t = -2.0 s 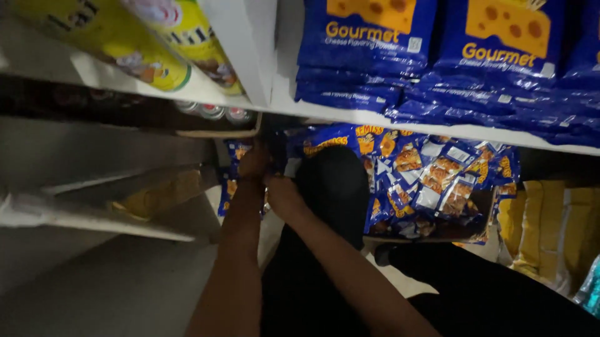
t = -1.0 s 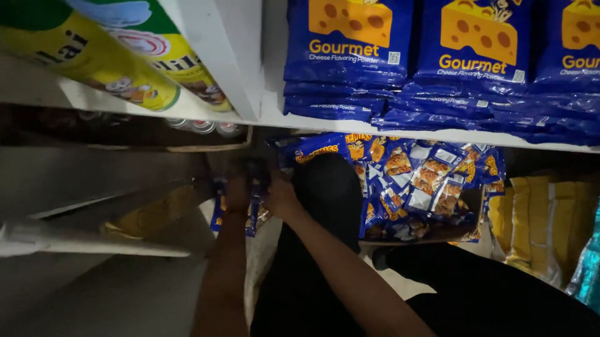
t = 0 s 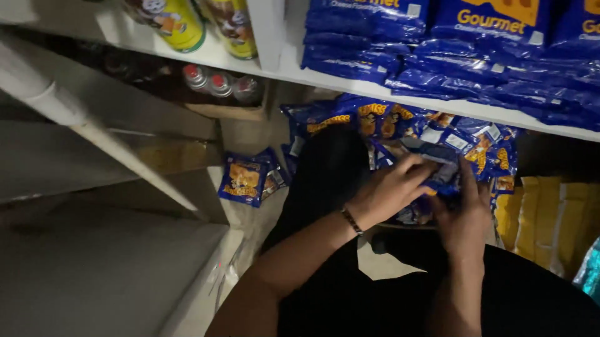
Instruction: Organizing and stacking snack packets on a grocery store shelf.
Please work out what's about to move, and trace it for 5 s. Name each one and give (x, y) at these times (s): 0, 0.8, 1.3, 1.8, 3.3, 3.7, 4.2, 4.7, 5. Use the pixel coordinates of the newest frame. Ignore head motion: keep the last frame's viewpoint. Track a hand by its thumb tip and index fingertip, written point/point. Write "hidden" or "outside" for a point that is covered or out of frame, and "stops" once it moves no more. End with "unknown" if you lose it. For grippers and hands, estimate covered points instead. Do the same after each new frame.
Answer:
blue Cheesemiss cheese powder packets: (244, 181) (244, 181) (244, 181) (250, 171) (416, 192) (412, 209) (409, 214) (410, 208) (409, 202)
blue Cheesemiss cheese powder packets: (433, 168) (465, 240) stops
left hand: (426, 191)/(432, 166) (260, 183)/(257, 173) (256, 182)/(253, 173) (262, 185)/(259, 190) (398, 205)/(401, 193) (398, 205)/(403, 196) (396, 194)/(400, 190) (397, 192)/(401, 189) (394, 204)/(398, 193)
right hand: (429, 201)/(463, 160) (268, 210)/(261, 200) (267, 207)/(255, 193) (295, 181)/(296, 160) (427, 215)/(422, 197) (427, 210)/(421, 199) (438, 201)/(425, 197) (423, 211)/(422, 199) (425, 209)/(418, 200)

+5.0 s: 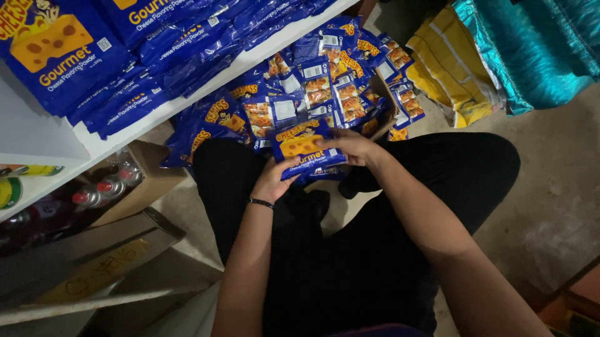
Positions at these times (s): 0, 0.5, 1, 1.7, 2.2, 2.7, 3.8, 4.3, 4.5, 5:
blue Cheesemiss cheese powder packets: (305, 147) (299, 141) (296, 136) (252, 137) (186, 64) outside outside outside outside outside
left hand: (297, 159)/(297, 146) (285, 149)/(285, 137) (281, 155)/(276, 132) (231, 164)/(213, 137) (172, 109)/(132, 70) (127, 34)/outside outside outside outside outside
right hand: (317, 142)/(317, 136) (320, 140)/(315, 138) (326, 138)/(321, 128) (299, 151)/(286, 130) (255, 86)/(244, 50) (224, 18)/outside outside outside outside outside

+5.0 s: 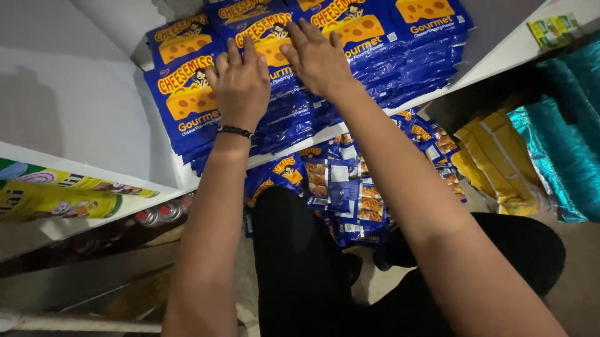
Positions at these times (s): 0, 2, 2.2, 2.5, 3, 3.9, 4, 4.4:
blue Cheesemiss cheese powder packets: (271, 51) (307, 52) (307, 52) (307, 52) hidden hidden hidden hidden
blue Cheesemiss cheese powder packets: (360, 205) (360, 205) (360, 205) (360, 205) (353, 186) (342, 186) (351, 188) (359, 192)
right hand: (285, 47)/(291, 22) (370, 225)/(365, 209) (372, 228)/(367, 212) (394, 203)/(388, 193) (373, 191)/(374, 187) (366, 180)/(352, 189) (371, 173)/(359, 181) (376, 184)/(375, 168)

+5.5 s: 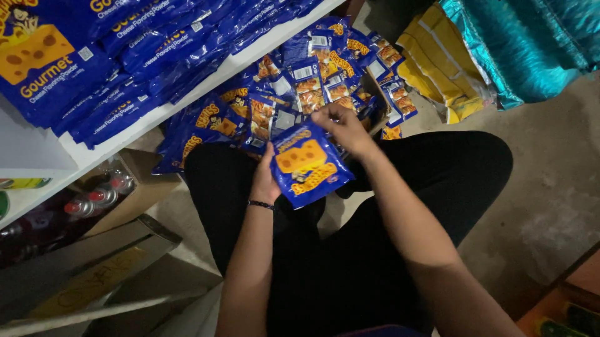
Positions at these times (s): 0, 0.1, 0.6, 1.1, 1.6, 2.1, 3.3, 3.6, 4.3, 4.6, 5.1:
blue Cheesemiss cheese powder packets: (307, 164) (300, 159) (301, 146) (311, 155) (314, 170) (304, 150) (247, 148) (160, 162) (0, 81) (0, 63) outside
left hand: (270, 143)/(289, 139) (264, 142)/(285, 136) (253, 140)/(284, 130) (302, 153)/(298, 147) (308, 179)/(309, 168) (295, 161)/(301, 149) (235, 165)/(209, 145) (153, 179)/(109, 158) (12, 99)/outside outside outside
right hand: (314, 118)/(315, 119) (310, 135)/(313, 122) (313, 140)/(318, 124) (325, 157)/(318, 141) (312, 142)/(306, 132) (315, 145)/(311, 126) (297, 160)/(284, 114) (223, 160)/(206, 108) (107, 117)/(54, 68) (85, 78)/(43, 60) (87, 82)/(48, 53)

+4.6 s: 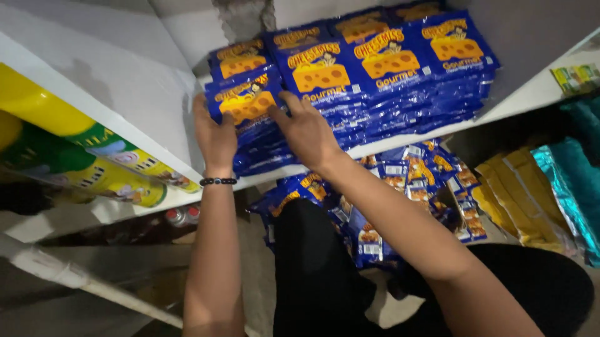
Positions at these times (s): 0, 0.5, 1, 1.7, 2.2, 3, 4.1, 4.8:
blue Cheesemiss cheese powder packets: (247, 104) (247, 97) (244, 78) (246, 69) (248, 68) (236, 70) stops
left hand: (226, 112)/(207, 93) (221, 105)/(215, 87) (220, 82)/(217, 66) (226, 79)/(218, 57) (227, 78)/(219, 59) (246, 91)/(225, 67) (375, 255)/(372, 236) (363, 257)/(364, 231)
right hand: (286, 125)/(271, 109) (282, 127)/(272, 106) (275, 105)/(272, 91) (271, 91)/(272, 82) (272, 89)/(271, 74) (294, 118)/(282, 97) (396, 254)/(398, 247) (379, 244)/(389, 245)

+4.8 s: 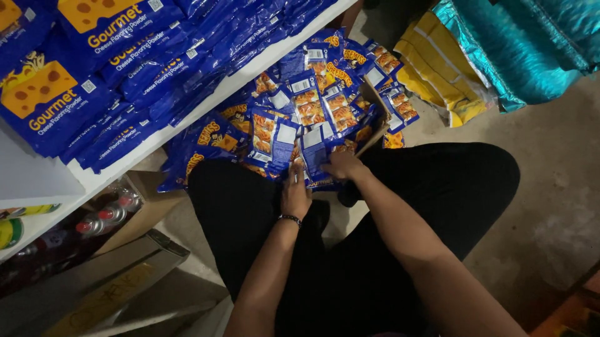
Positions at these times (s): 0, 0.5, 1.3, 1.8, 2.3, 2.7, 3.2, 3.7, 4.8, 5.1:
blue Cheesemiss cheese powder packet: (317, 153) (308, 151) (287, 142) (284, 143) (292, 149) (297, 160) (319, 178) (297, 156) (263, 148) (205, 158)
left hand: (307, 189)/(299, 163) (302, 176)/(295, 159) (264, 161)/(268, 151) (268, 156)/(271, 148) (258, 153)/(267, 143) (254, 152)/(261, 140) (281, 178)/(292, 165) (276, 161)/(273, 144) (246, 182)/(225, 158) (187, 194)/(165, 178)
right hand: (321, 169)/(333, 165) (308, 152)/(313, 158) (317, 123)/(314, 129) (313, 123)/(312, 129) (318, 120)/(312, 119) (322, 117)/(315, 130) (310, 139)/(320, 144) (333, 105)/(327, 122) (299, 157)/(288, 119) (248, 162)/(238, 119)

